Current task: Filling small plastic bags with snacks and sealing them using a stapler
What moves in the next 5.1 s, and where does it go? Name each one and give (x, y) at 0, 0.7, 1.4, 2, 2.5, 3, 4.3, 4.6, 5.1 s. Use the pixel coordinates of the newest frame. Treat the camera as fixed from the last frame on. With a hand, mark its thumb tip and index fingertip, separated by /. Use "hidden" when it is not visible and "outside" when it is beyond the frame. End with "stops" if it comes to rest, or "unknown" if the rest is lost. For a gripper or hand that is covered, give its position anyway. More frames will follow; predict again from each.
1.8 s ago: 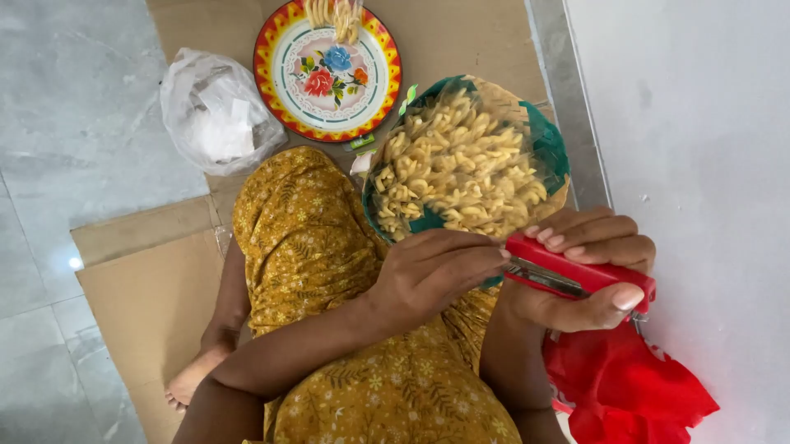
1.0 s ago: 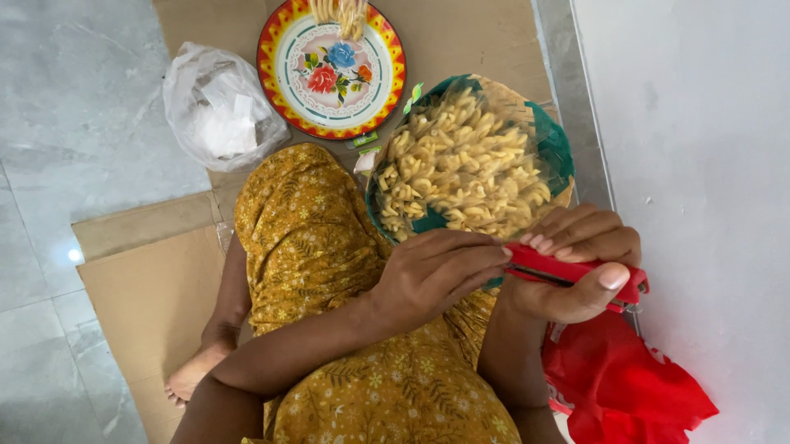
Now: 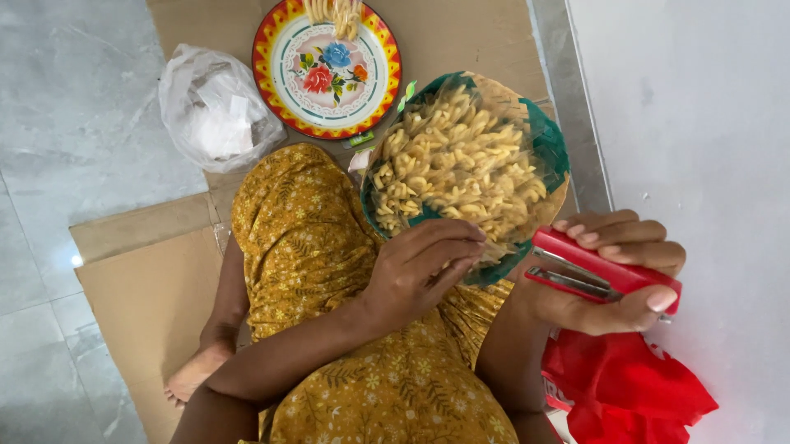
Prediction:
red stapler: (602, 271) (569, 298) (566, 294) (565, 291) (615, 262) (569, 261) (573, 258) (578, 263) (580, 260)
small clear snack bag: (485, 250) hidden hidden hidden (474, 235) (298, 147) (328, 19) stops
left hand: (473, 261)/(479, 248) (490, 272)/(497, 260) (492, 271)/(496, 261) (494, 278)/(496, 269) (456, 227)/(461, 216) (291, 148)/(275, 138) (322, 41)/(320, 26) (325, 44)/(320, 19) (329, 54)/(305, 9)
right hand: (660, 312)/(619, 253) (612, 330)/(580, 283) (612, 322)/(570, 280) (583, 270)/(563, 276) (688, 282)/(630, 254) (611, 257)/(578, 252) (601, 247)/(579, 251) stops

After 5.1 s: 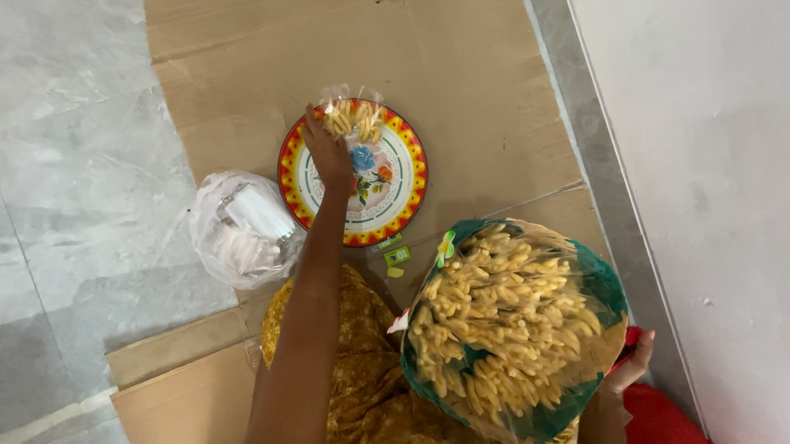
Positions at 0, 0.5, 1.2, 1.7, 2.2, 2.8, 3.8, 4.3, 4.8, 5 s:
red stapler: (628, 345) (623, 341) (625, 355) (623, 357) (619, 359) (622, 364) outside outside outside outside
small clear snack bag: hidden hidden hidden hidden hidden (490, 417) outside outside hidden hidden
left hand: (337, 142)/(310, 105) (339, 151)/(309, 119) (362, 338)/(365, 338) (507, 397)/(515, 394) (487, 355)/(499, 355) (485, 390)/(481, 365) outside outside outside outside
right hand: (656, 335)/(630, 340) (653, 328)/(626, 338) (672, 345)/(634, 342) (668, 348)/(632, 344) (665, 352)/(629, 348) (665, 352)/(631, 350) outside outside outside outside

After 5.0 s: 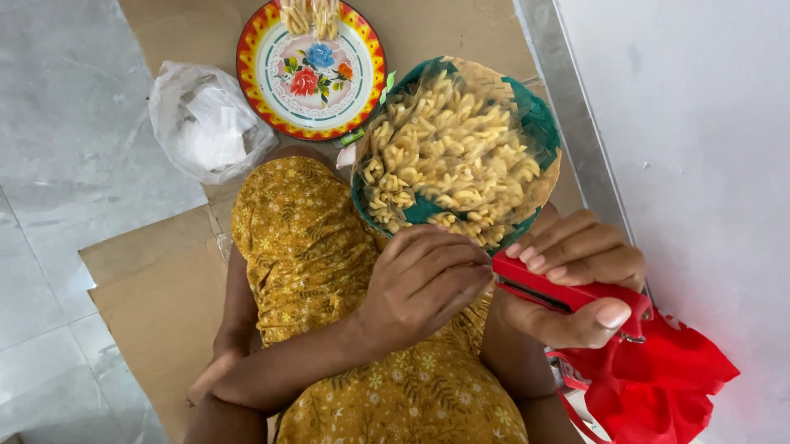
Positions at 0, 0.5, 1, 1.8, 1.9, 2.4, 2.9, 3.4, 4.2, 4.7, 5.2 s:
red stapler: (570, 292) (572, 287) (566, 315) (563, 310) (561, 310) (553, 298) (641, 237) (570, 248) (568, 242) (571, 238) (564, 235)
small clear snack bag: hidden hidden hidden hidden hidden hidden (323, 164) (271, 120) (270, 49) (274, 36) (270, 32)
left hand: (486, 279)/(486, 270) (483, 284)/(488, 268) (483, 282)/(489, 262) (480, 287)/(486, 274) (479, 285)/(487, 273) (479, 274)/(486, 259) (296, 146)/(312, 134) (284, 118)/(269, 117) (269, 60)/(263, 51) (268, 60)/(241, 24) (269, 92)/(229, 56)
right hand: (620, 324)/(567, 276) (600, 274)/(568, 268) (606, 378)/(576, 299) (607, 362)/(566, 297) (593, 365)/(563, 296) (580, 346)/(552, 280) (714, 257)/(647, 225) (618, 236)/(582, 236) (594, 228)/(574, 235) (592, 228)/(569, 243) (592, 218)/(568, 236)

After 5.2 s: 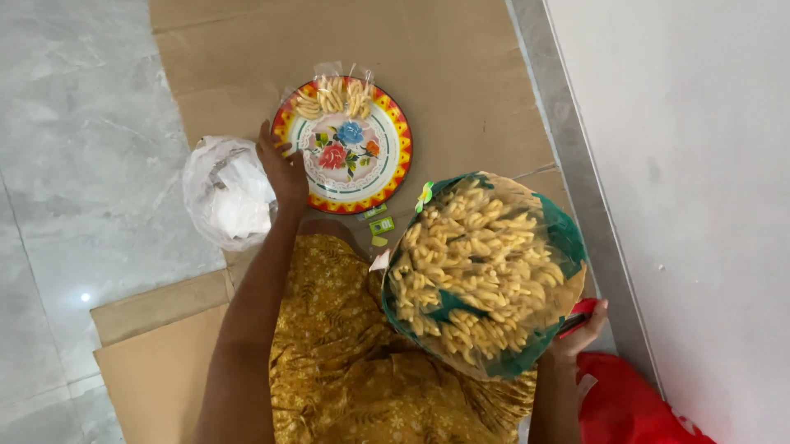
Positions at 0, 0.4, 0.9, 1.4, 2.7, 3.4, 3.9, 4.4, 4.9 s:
red stapler: (580, 316) (576, 314) (580, 317) (574, 319) outside outside outside outside (633, 430)
small clear snack bag: hidden hidden hidden hidden (497, 380) (504, 390) (509, 396) (501, 378) (467, 305)
left hand: (298, 153)/(264, 122) (305, 215)/(304, 199) (446, 300)/(438, 293) (452, 300)/(451, 295) (505, 394)/(520, 355) (526, 435)/(550, 411) (508, 416)/(525, 375) (507, 387)/(511, 362) (460, 307)/(466, 288)
right hand: (610, 302)/(585, 317) (614, 305)/(584, 305) (618, 309)/(587, 305) (612, 310)/(581, 307) outside outside outside outside/(616, 425) outside/(639, 404)

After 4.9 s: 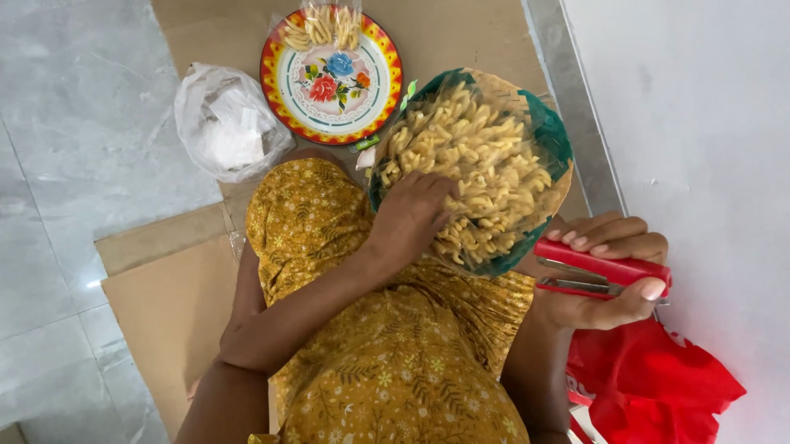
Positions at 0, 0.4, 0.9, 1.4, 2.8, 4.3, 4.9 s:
red stapler: (600, 271) (568, 258) (494, 253) (490, 247) (505, 228) (671, 219) (656, 223)
green staple box: (367, 143) (367, 143) (367, 143) (367, 143) (367, 143) (398, 138) (345, 150)
left hand: (448, 216)/(453, 194) (450, 204)/(449, 190) (469, 231)/(471, 221) (470, 250)/(475, 229) (409, 212)/(413, 175) (400, 162)/(392, 134) (355, 170)/(345, 127)
right hand: (659, 297)/(607, 251) (641, 253)/(576, 238) (519, 251)/(493, 224) (525, 264)/(497, 236) (543, 241)/(529, 208) (711, 244)/(705, 213) (691, 244)/(682, 216)

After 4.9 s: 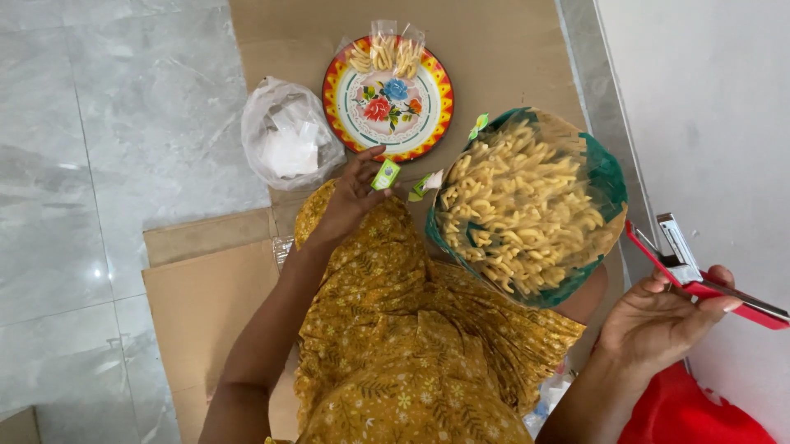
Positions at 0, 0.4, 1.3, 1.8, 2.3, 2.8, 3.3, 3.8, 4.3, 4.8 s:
red stapler: (694, 279) (688, 279) (688, 280) (659, 277) (596, 271) (583, 272) (565, 274) (564, 297) (566, 300) (566, 304)
green staple box: (385, 175) (386, 189) (418, 170) (402, 178) stops
strip of staples: hidden hidden hidden hidden (370, 207) (396, 219) (463, 232) (507, 273) stops
left hand: (389, 195)/(385, 153) (388, 207)/(380, 180) (410, 169)/(411, 160) (386, 184)/(375, 155) (364, 207)/(370, 199) (385, 216)/(392, 208) (452, 237)/(455, 227) (498, 273)/(512, 256) (495, 278)/(513, 265) (491, 277)/(508, 260)
right hand: (732, 306)/(722, 275) (725, 303)/(715, 274) (728, 306)/(715, 275) (696, 298)/(683, 268) (640, 289)/(619, 263) (625, 288)/(609, 264) (602, 288)/(588, 265) (575, 312)/(571, 288) (585, 319)/(576, 291) (587, 323)/(578, 295)

